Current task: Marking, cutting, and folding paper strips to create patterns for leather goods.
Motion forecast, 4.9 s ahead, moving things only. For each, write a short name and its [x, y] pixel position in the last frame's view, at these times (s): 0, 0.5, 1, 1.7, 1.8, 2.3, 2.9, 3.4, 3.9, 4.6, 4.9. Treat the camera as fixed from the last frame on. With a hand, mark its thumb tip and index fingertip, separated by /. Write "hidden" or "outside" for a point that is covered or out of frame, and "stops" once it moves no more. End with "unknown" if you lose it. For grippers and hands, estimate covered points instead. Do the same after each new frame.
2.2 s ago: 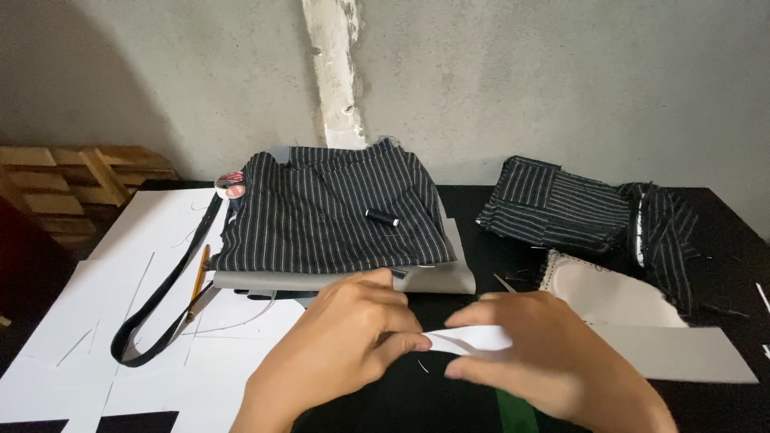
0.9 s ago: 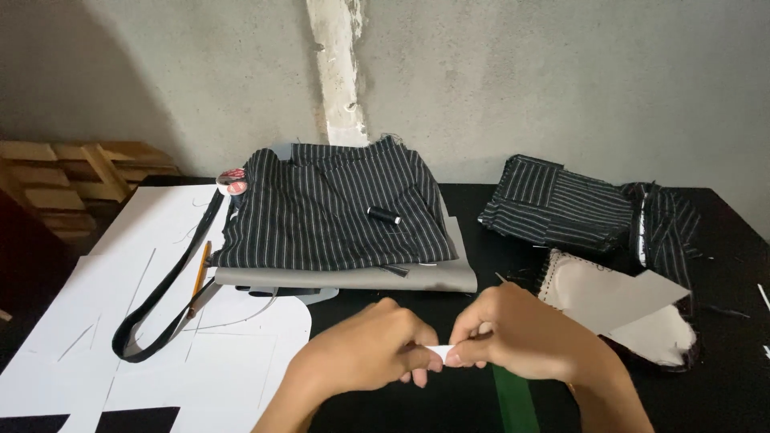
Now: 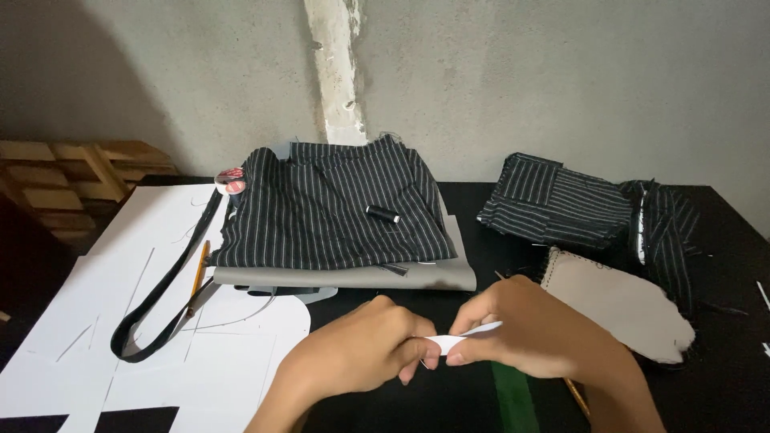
long white paper strip: [481, 332] [501, 319] [494, 329] [473, 324] [470, 324] [462, 322] [455, 318] [437, 325] [426, 329] [416, 324] [412, 326]
left hand: [430, 345]/[428, 370] [417, 321]/[410, 326] [431, 343]/[402, 362] [413, 333]/[396, 351] [414, 332]/[404, 350] [404, 327]/[404, 345] [413, 324]/[399, 337] [403, 326]/[400, 342] [414, 330]/[411, 343] [394, 324]/[378, 340] [397, 328]/[372, 343]
right hand: [446, 360]/[453, 367] [447, 320]/[447, 321] [446, 344]/[450, 356] [452, 340]/[448, 342] [450, 340]/[449, 348] [445, 335]/[444, 341] [432, 334]/[428, 327] [432, 336]/[430, 340] [432, 338]/[436, 353] [429, 335]/[426, 336] [429, 335]/[428, 339]

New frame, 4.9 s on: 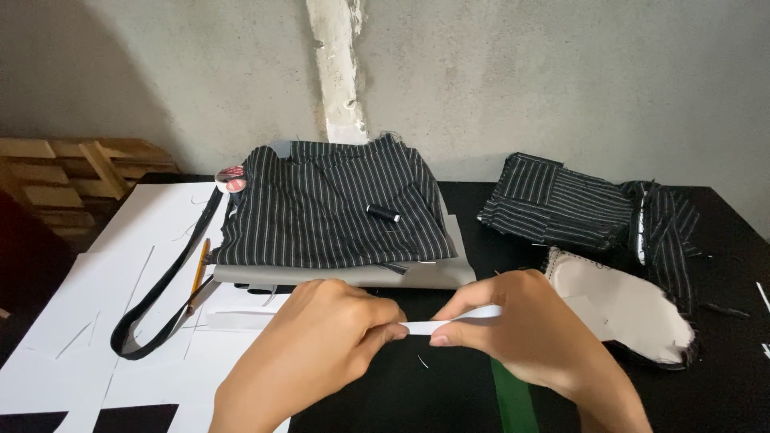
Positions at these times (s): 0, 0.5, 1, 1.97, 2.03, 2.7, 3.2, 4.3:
long white paper strip: [414, 327] [404, 333] [399, 334] [392, 329] [391, 326] [382, 335] [371, 327] [353, 344]
left hand: [399, 328]/[375, 344] [405, 336]/[382, 361] [384, 331]/[392, 354] [395, 332]/[373, 355] [404, 335]/[384, 350] [395, 335]/[395, 353] [419, 333]/[394, 350] [410, 339]/[400, 368]
right hand: [431, 336]/[430, 339] [417, 345]/[422, 347] [421, 346]/[425, 352] [417, 336]/[424, 349] [418, 337]/[423, 349] [436, 341]/[435, 348] [431, 333]/[432, 339] [440, 346]/[437, 355]

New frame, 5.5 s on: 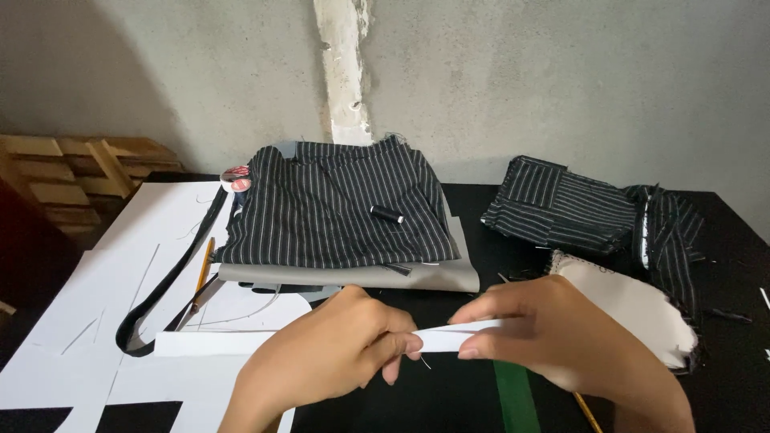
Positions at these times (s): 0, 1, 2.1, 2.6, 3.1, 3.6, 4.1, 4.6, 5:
long white paper strip: [351, 343] [354, 342] [427, 284] [443, 300] [447, 302] [453, 309] [435, 310] [437, 324] [455, 334]
left hand: [409, 337]/[412, 367] [413, 339]/[401, 370] [442, 276]/[459, 286] [463, 284]/[481, 294] [466, 287]/[482, 291] [467, 288]/[485, 294] [451, 270]/[469, 275] [469, 288]/[476, 292] [484, 298]/[490, 309]
right hand: [463, 355]/[450, 335] [456, 351]/[446, 335] [468, 259]/[459, 245] [495, 235]/[473, 221] [498, 234]/[477, 233] [485, 233]/[477, 228] [454, 256]/[448, 263] [485, 245]/[466, 246] [501, 235]/[489, 257]

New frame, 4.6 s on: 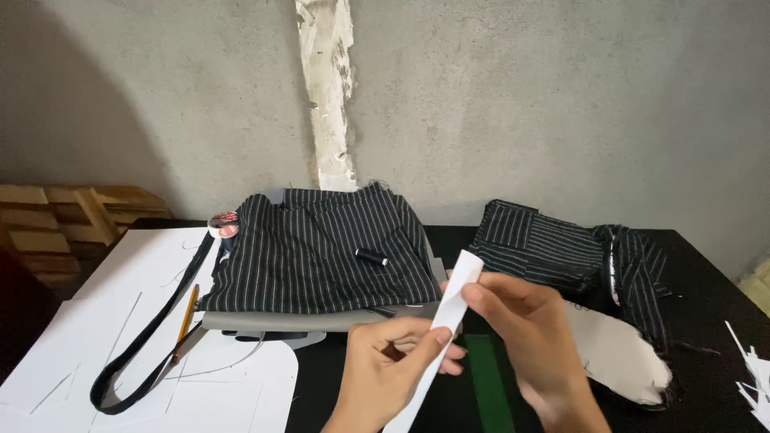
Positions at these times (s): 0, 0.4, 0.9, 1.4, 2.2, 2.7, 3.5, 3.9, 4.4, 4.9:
long white paper strip: [421, 369] [438, 379] [440, 383] [433, 404] [417, 408] [413, 411] [395, 363] [390, 372] [400, 391] [395, 391]
left hand: [450, 332]/[457, 336] [464, 343]/[471, 353] [464, 344]/[472, 350] [465, 346]/[472, 361] [455, 341]/[462, 350] [451, 335]/[457, 341] [456, 370]/[455, 332] [444, 342]/[445, 338] [450, 333]/[453, 337] [439, 330]/[442, 341]
right hand: [464, 290]/[447, 291] [478, 280]/[468, 301] [481, 289]/[463, 286] [464, 296]/[444, 312] [457, 299]/[434, 309] [451, 307]/[451, 336] [513, 334]/[512, 335] [456, 321]/[462, 334] [450, 305]/[449, 322] [447, 305]/[432, 318]

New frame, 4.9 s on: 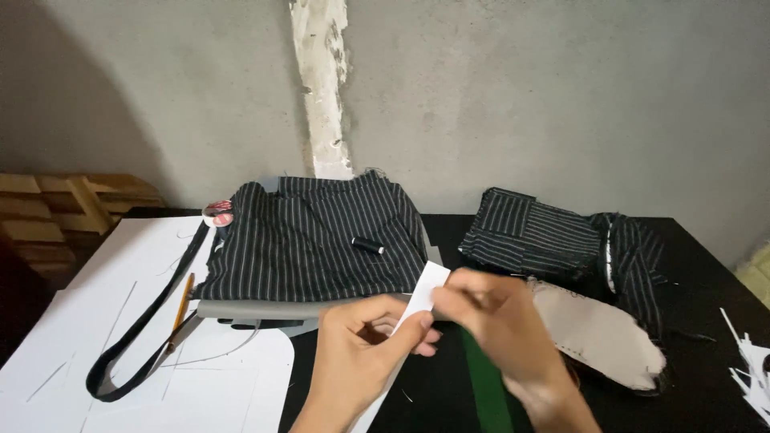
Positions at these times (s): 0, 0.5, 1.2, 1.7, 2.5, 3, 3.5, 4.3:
long white paper strip: [387, 375] [437, 349] [432, 328] [452, 361] [472, 305] [468, 278] [421, 304] [432, 330]
left hand: [432, 316]/[434, 326] [457, 343]/[456, 354] [446, 328]/[447, 339] [464, 361]/[464, 369] [468, 355]/[470, 358] [446, 330]/[451, 342] [394, 290]/[408, 320] [417, 301]/[419, 300]
right hand: [440, 291]/[426, 304] [497, 262]/[488, 270] [461, 277]/[456, 293] [574, 241]/[556, 234] [499, 264]/[490, 262] [569, 237]/[591, 190] [456, 321]/[441, 285] [419, 316]/[407, 323]

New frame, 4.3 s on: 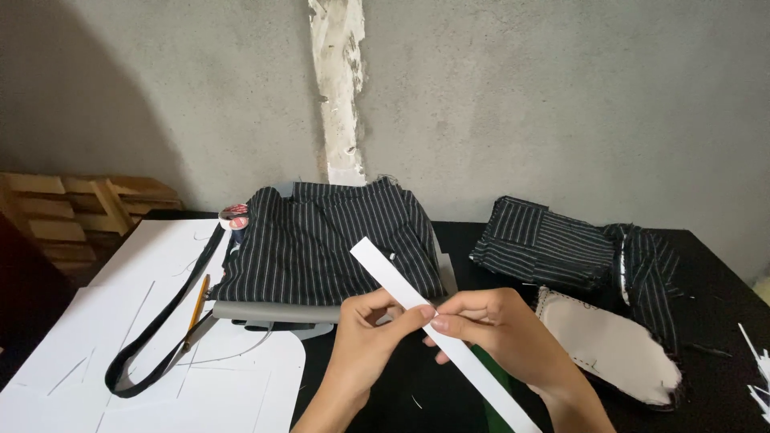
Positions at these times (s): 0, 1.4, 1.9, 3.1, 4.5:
long white paper strip: [445, 337] [464, 384] [459, 389] [418, 338] [513, 375]
left hand: [430, 308]/[432, 307] [431, 303]/[419, 327] [426, 301]/[409, 330] [409, 298]/[387, 319] [421, 355]/[417, 330]
right hand: [432, 322]/[420, 329] [428, 323]/[422, 344] [423, 320]/[423, 341] [413, 315]/[404, 331] [440, 357]/[428, 372]

